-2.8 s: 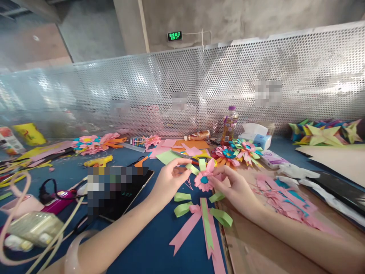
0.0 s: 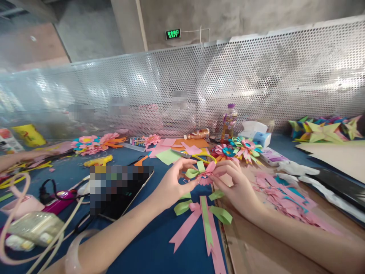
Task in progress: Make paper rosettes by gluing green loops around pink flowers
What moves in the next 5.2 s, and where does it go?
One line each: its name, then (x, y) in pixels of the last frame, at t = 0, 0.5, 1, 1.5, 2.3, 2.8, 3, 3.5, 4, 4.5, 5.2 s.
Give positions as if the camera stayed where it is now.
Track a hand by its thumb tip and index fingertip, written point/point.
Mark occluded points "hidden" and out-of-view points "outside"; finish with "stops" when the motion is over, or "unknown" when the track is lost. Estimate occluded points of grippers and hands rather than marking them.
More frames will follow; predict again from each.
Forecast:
pink paper flower with blue center: (205, 177) (206, 177) (207, 177) (208, 177) (207, 178) (205, 173) (205, 171) (201, 172) (200, 170) (202, 178) (203, 184)
left hand: (200, 180)/(197, 163) (200, 180)/(199, 166) (200, 182)/(200, 165) (204, 184)/(200, 165) (201, 183)/(199, 164) (199, 173)/(194, 156) (200, 173)/(197, 163) (193, 172)/(195, 169) (188, 180)/(199, 176) (197, 182)/(202, 174) (199, 180)/(202, 176)
right hand: (211, 176)/(214, 179) (212, 177)/(214, 179) (212, 177)/(214, 177) (215, 176)/(215, 175) (214, 177)/(215, 176) (213, 172)/(216, 175) (214, 169)/(217, 172) (211, 178)/(221, 161) (209, 200)/(211, 193) (212, 189)/(210, 183) (213, 184)/(212, 182)

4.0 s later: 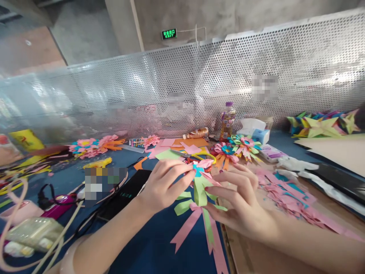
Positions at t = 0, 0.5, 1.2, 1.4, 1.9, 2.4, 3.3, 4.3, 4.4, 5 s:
pink paper flower with blue center: (199, 169) (202, 178) (202, 184) (204, 185) (201, 176) (204, 173) (204, 178) (206, 180) stops
left hand: (187, 180)/(198, 175) (196, 182)/(202, 174) (198, 180)/(201, 175) (199, 179)/(200, 175) (197, 172)/(196, 171) (201, 174)/(200, 176) (200, 174)/(199, 174) (201, 172)/(198, 174) (202, 176)/(199, 175) (202, 177)/(199, 178)
right hand: (209, 199)/(210, 192) (212, 188)/(209, 182) (212, 183)/(211, 181) (209, 182)/(210, 182) (207, 176)/(210, 155) (207, 176)/(206, 180) (207, 177)/(203, 178) (208, 177)/(204, 181) (208, 177)/(204, 182) (208, 178)/(201, 178)

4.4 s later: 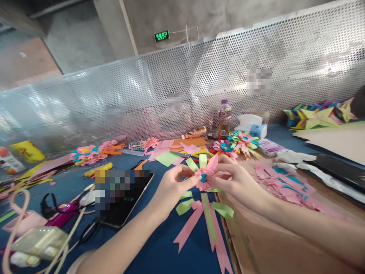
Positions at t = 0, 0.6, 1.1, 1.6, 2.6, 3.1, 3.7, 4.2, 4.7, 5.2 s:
pink paper flower with blue center: (203, 178) (203, 179) (203, 180) (201, 179) (163, 175) stops
yellow hot glue gun: (100, 170) (100, 170) (100, 170) (100, 170) (100, 170) (104, 168) (178, 124) (226, 141) (230, 143) (207, 161)
green paper loop: (216, 190) (216, 190) (216, 190) (216, 190) (216, 190) (216, 190) (216, 190) (216, 190) (189, 164) (168, 143)
left hand: (201, 175)/(198, 175) (201, 176)/(198, 177) (201, 176)/(199, 176) (200, 173)/(198, 177) (147, 159)/(139, 163) (112, 164)/(102, 166) (177, 138)/(164, 135) (199, 159)/(198, 158) (208, 176)/(210, 172) (169, 142)/(170, 142)
right hand: (207, 176)/(203, 181) (206, 177)/(200, 177) (206, 177)/(201, 179) (203, 177)/(204, 182) (212, 174)/(208, 174) (217, 176)/(212, 173) (206, 163)/(199, 161) (207, 147)/(204, 150) (202, 153)/(199, 159) (197, 164)/(194, 166)

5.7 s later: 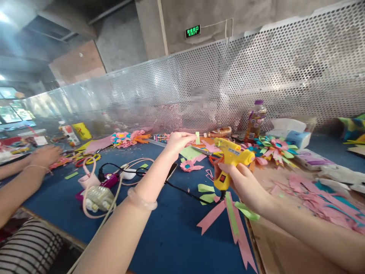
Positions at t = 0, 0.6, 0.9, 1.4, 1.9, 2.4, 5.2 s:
yellow hot glue gun: (230, 158) (226, 163) (226, 163) (226, 163) (227, 162) (227, 162) (137, 150)
green paper loop: (197, 138) (202, 139) (202, 139) (202, 139) (202, 140) (202, 139) (166, 122)
left hand: (199, 138)/(198, 137) (202, 139)/(203, 140) (202, 139)/(203, 139) (202, 140)/(203, 140) (202, 140)/(203, 141) (201, 139)/(202, 140) (166, 121)/(167, 123)
right hand: (220, 162)/(218, 172) (215, 169)/(219, 180) stops

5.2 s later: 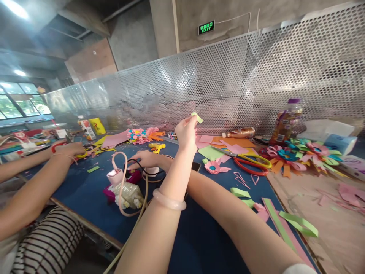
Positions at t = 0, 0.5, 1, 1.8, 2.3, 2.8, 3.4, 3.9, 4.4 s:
pink paper flower with blue center: (213, 167) (213, 167) (213, 167) (213, 167) (213, 167) (216, 164) (245, 157) (261, 164) (262, 165)
green paper loop: (197, 117) (200, 117) (206, 118) (268, 170) (277, 173) (281, 171) (283, 166) (287, 171) (289, 173)
left hand: (197, 116)/(196, 118) (199, 115)/(199, 117) (208, 117)/(207, 119) (269, 169)/(263, 168) (215, 156)/(209, 157) (217, 164)/(214, 165) (249, 152)/(240, 148) (268, 159)/(259, 154) (268, 159)/(258, 154)

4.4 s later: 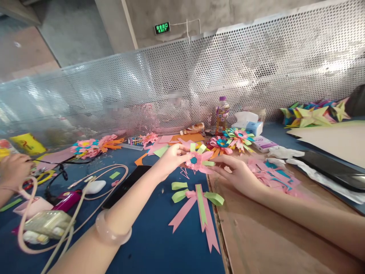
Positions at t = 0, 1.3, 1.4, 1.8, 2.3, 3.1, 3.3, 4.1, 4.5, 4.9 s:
pink paper flower with blue center: (194, 161) (194, 152) (196, 152) (204, 157) (206, 159) (196, 153) (197, 155) (202, 156) (205, 158) (207, 157)
green paper loop: (209, 164) (206, 146) (209, 144) (214, 148) (217, 153) (203, 161) (204, 162) (216, 152) (220, 157) (221, 156)
left hand: (194, 155)/(190, 152) (191, 149)/(185, 145) (193, 150)/(185, 144) (204, 157)/(201, 153) (209, 160)/(209, 159) (196, 152)/(197, 152) (196, 152)/(197, 152) (201, 154)/(198, 153) (205, 157)/(201, 152) (205, 158)/(201, 152)
right hand: (212, 167)/(209, 163) (217, 154)/(211, 153) (215, 157)/(209, 157) (214, 158)/(212, 165) (222, 154)/(217, 161) (230, 144)/(222, 146) (206, 168)/(210, 159) (225, 159)/(216, 154) (230, 157)/(214, 155) (231, 155)/(218, 158)

